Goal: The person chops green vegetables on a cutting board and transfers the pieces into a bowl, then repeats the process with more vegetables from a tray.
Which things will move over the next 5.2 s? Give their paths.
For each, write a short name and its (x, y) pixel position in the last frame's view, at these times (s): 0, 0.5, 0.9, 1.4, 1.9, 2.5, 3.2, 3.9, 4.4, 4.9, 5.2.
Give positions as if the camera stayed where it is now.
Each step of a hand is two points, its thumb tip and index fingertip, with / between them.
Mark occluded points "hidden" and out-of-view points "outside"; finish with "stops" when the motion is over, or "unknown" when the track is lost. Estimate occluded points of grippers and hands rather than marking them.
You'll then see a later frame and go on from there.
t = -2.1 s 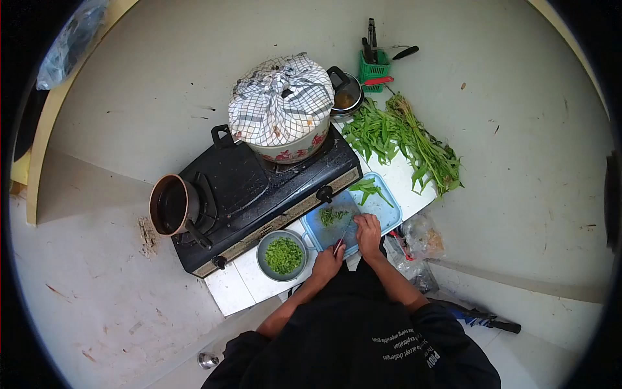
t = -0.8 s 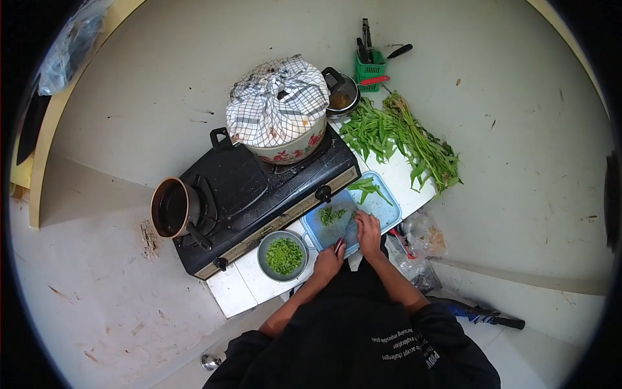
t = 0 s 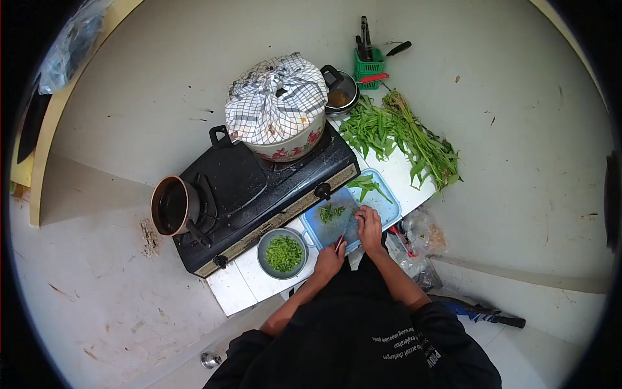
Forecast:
right hand: (360, 216)/(362, 210) (361, 217)/(361, 209) (359, 218)/(360, 213) (360, 218)/(361, 214) (360, 217)/(362, 210) (361, 218)/(361, 213) (357, 226)/(359, 216) (360, 229)/(363, 214) (361, 230)/(365, 213) stops

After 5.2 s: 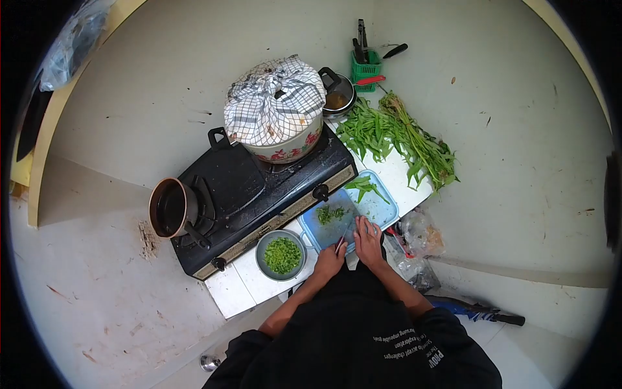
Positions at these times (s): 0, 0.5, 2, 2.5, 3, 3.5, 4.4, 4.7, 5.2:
kitchen knife with red handle: (345, 231) (335, 226) stops
long green leaf: (380, 195) (380, 195) (373, 180) (374, 199) (349, 225) (346, 217) stops
left hand: (346, 244)/(338, 251) (337, 239)/(330, 248) stops
right hand: (356, 234)/(361, 217) (356, 233)/(360, 218) (371, 184)/(373, 182) (373, 197)/(373, 196) (345, 225)/(346, 219) (354, 227)/(354, 212) (358, 227)/(362, 221) (372, 224)/(377, 217) (364, 220)/(363, 213)

